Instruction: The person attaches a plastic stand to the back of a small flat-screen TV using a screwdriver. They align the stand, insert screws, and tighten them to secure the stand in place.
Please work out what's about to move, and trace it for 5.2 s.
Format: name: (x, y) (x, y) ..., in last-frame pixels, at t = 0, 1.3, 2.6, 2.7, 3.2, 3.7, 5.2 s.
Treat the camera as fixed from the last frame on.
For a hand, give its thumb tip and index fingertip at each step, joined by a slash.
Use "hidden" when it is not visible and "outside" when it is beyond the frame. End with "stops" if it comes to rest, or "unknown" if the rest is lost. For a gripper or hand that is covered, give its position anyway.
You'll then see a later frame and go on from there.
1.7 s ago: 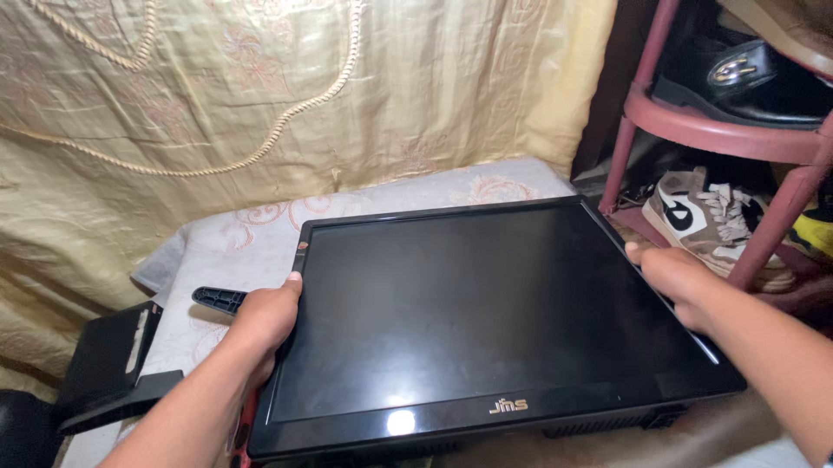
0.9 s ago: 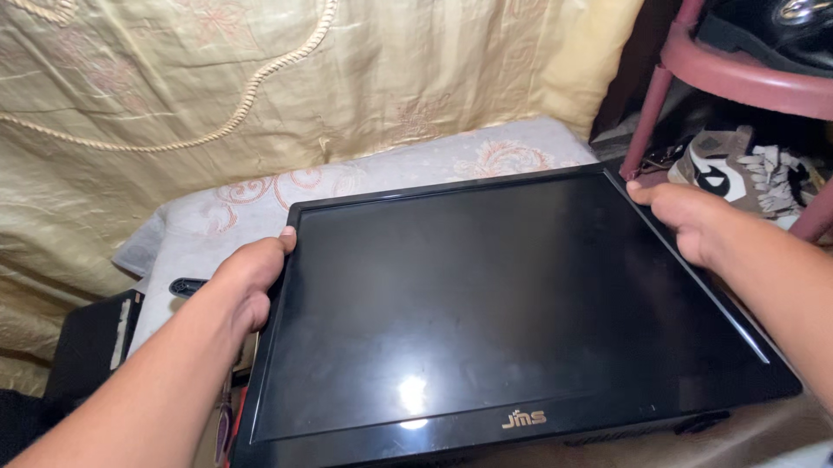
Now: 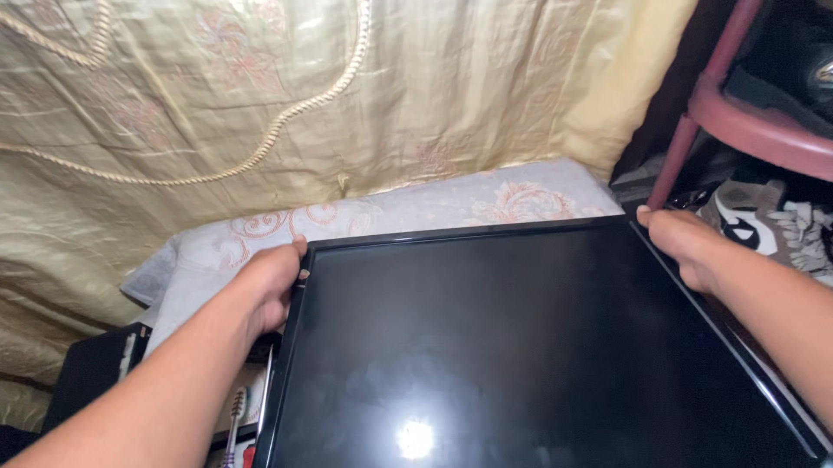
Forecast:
black flat-screen TV: (508, 358) (496, 347) (479, 348) (482, 351) (500, 350) (496, 357) (502, 332)
left hand: (305, 237)/(326, 258) (318, 234)/(318, 272) (314, 244)/(322, 285) (312, 245)/(324, 282) (303, 251)/(318, 283) (306, 250)/(302, 290) (294, 330)/(313, 346)
right hand: (637, 208)/(628, 232) (456, 211)/(490, 233) (384, 214)/(423, 235) (389, 217)/(424, 244) (524, 208)/(565, 218) (543, 206)/(573, 225) (716, 283)/(723, 319)

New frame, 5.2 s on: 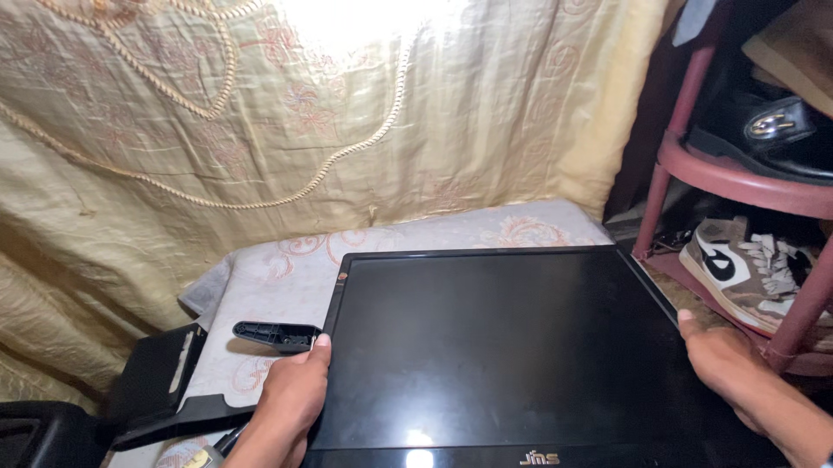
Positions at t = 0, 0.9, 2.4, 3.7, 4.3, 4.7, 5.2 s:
black flat-screen TV: (501, 351) (503, 348) (531, 308) (508, 299) (503, 309) (511, 327) (511, 327)
coiled black power cord: hidden hidden (461, 402) (445, 356) hidden hidden hidden
left hand: (326, 337)/(338, 356) (329, 376)/(332, 400) (364, 249)/(357, 282) (432, 354)/(445, 347) (444, 373)/(457, 384) (306, 360)/(325, 359) (227, 336)/(226, 341)
right hand: (688, 314)/(702, 350) (712, 368)/(712, 398) (730, 381)/(712, 402) (676, 396)/(644, 400) (647, 410)/(604, 428) (578, 453)/outside outside

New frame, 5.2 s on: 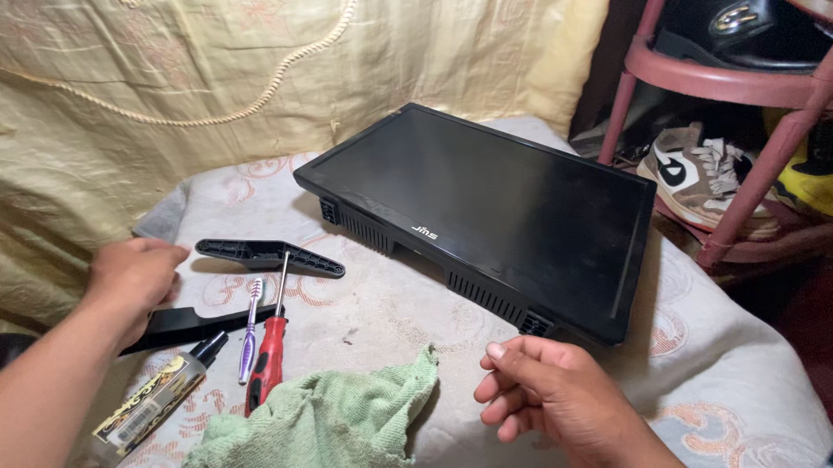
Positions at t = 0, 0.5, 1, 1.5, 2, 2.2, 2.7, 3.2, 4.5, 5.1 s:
black plastic TV stand leg: (269, 252) (262, 237) (233, 201) (427, 344) (476, 357) (480, 352) (468, 359) (465, 359) (474, 339) (459, 372)
green cloth: (332, 419) (332, 419) (332, 419) (332, 419) (367, 433) (368, 467) outside stops
left hand: (187, 249)/(186, 257) (200, 228)/(205, 231) (174, 159)/(173, 147) (348, 255)/(364, 257) (329, 466)/(296, 396) outside/(316, 439) (274, 393)/(240, 390) (282, 354)/(271, 359) (409, 314)/(415, 314) (452, 354)/(454, 337)
right hand: (494, 342)/(493, 375) (491, 353)/(492, 385) (456, 329)/(456, 348) (414, 311)/(399, 295) (470, 320)/(460, 325) (477, 315)/(466, 320) (466, 318)/(461, 321) (465, 320)/(462, 324) (501, 299)/(467, 311) (477, 323)/(440, 342)

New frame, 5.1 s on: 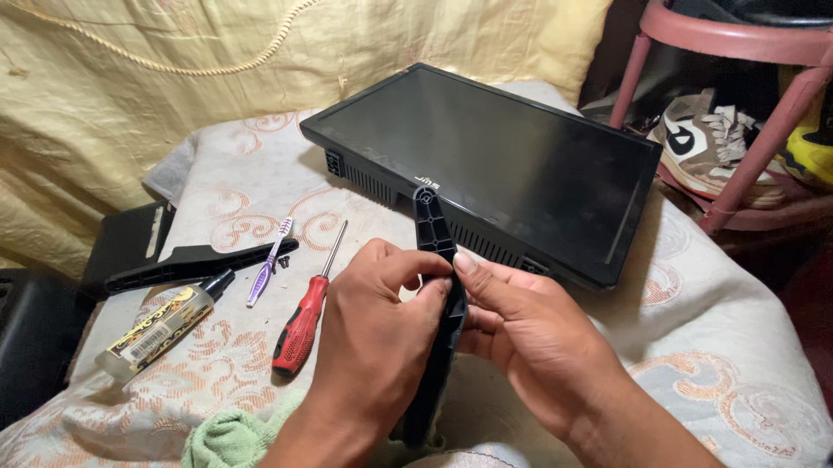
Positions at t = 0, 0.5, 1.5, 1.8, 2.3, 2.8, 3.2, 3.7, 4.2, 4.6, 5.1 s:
black flat-screen TV: (484, 162) (484, 162) (484, 162) (484, 162) (484, 162) (484, 162) (484, 162) (484, 162) (484, 163) (483, 158) (486, 139)
black plastic TV stand leg: (448, 296) (447, 303) (442, 302) (442, 287) (451, 269) (463, 274) (461, 270) (452, 274) (436, 275) (438, 279) (422, 237)
left hand: (442, 284)/(445, 271) (439, 282)/(434, 289) (447, 269)/(461, 284) (449, 263)/(472, 272) (454, 270)/(478, 268) (464, 272)/(480, 281) (468, 268)/(476, 277) (453, 270)/(467, 272) (439, 271)/(448, 281) (439, 279)/(458, 283) (431, 227)/(451, 237)
right hand: (468, 255)/(432, 276) (462, 265)/(428, 284) (451, 267)/(434, 258) (465, 268)/(448, 259) (493, 254)/(469, 258) (490, 256)/(469, 276) (502, 256)/(492, 279) (559, 270)/(539, 292) (572, 257)/(552, 273) (575, 247)/(559, 248) (583, 204)/(571, 193)

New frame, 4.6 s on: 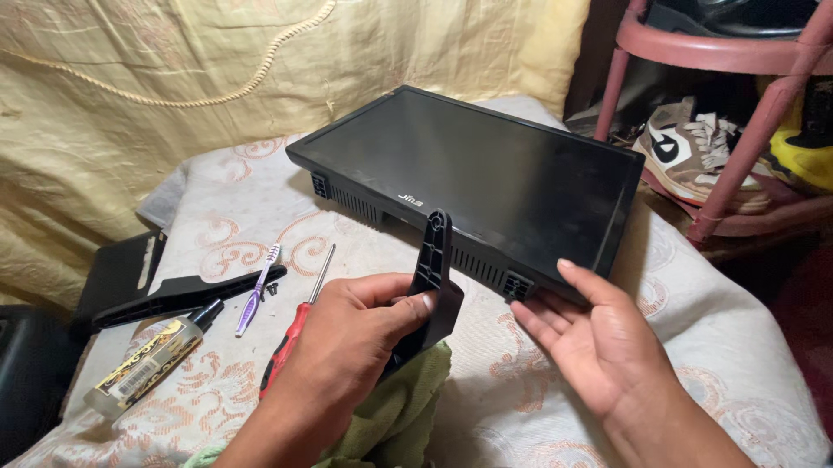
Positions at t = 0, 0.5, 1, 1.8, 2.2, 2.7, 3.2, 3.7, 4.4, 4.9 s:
black flat-screen TV: (469, 182) (470, 165) (464, 145) (478, 138) (477, 137) (482, 140) (489, 143) (481, 143) (468, 142) (458, 143)
black plastic TV stand leg: (429, 302) (412, 261) (470, 216) (469, 175) (493, 187) (511, 191) (525, 195) (526, 204) (532, 213) (534, 209)
left hand: (430, 302)/(450, 305) (420, 252)/(440, 261) (466, 197)/(474, 214) (467, 179)/(476, 188) (484, 184)/(489, 190) (502, 190)/(498, 231) (519, 202)/(527, 248) (526, 223)/(524, 267) (408, 215)/(421, 253) (287, 338)/(260, 362)
right hand: (564, 265)/(550, 266) (567, 224)/(556, 212) (527, 208)/(514, 194) (491, 197)/(481, 182) (504, 195)/(498, 178) (526, 199)/(516, 193) (543, 205)/(528, 204) (550, 213)/(539, 211) (559, 197)/(550, 179) (563, 193)/(555, 182)

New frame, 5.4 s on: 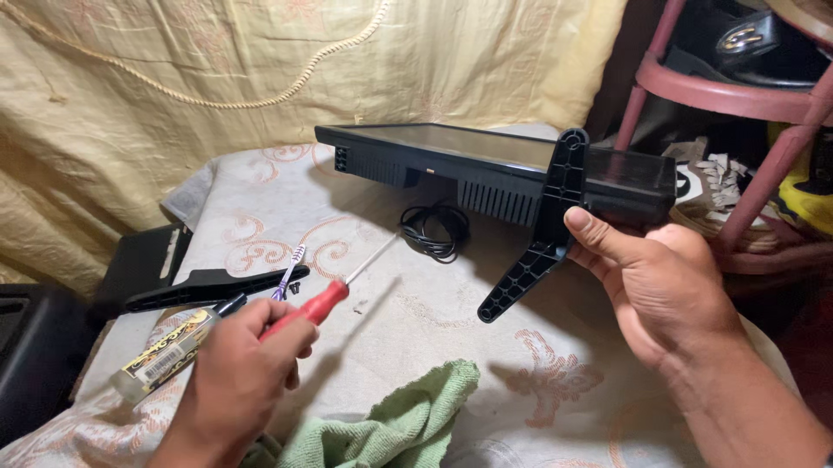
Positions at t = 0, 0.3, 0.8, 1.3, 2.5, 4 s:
black flat-screen TV: (492, 159) (491, 162) (494, 164) (490, 166) (492, 168) (484, 174)
black plastic TV stand leg: (552, 226) (553, 228) (557, 228) (556, 230) (552, 239) (553, 244)
red-handled screwdriver: (316, 307) (344, 308) (437, 325) (462, 311) (443, 279) (440, 290)
left hand: (309, 317)/(309, 339) (305, 329)/(339, 314) (453, 342)/(467, 322) (473, 318)/(469, 323) (446, 284)/(431, 265) (412, 281)/(391, 216)
right hand: (578, 214)/(573, 196) (580, 216)/(577, 203) (585, 213)/(578, 213) (581, 217)/(575, 212) (576, 229)/(571, 212) (580, 233)/(572, 223)

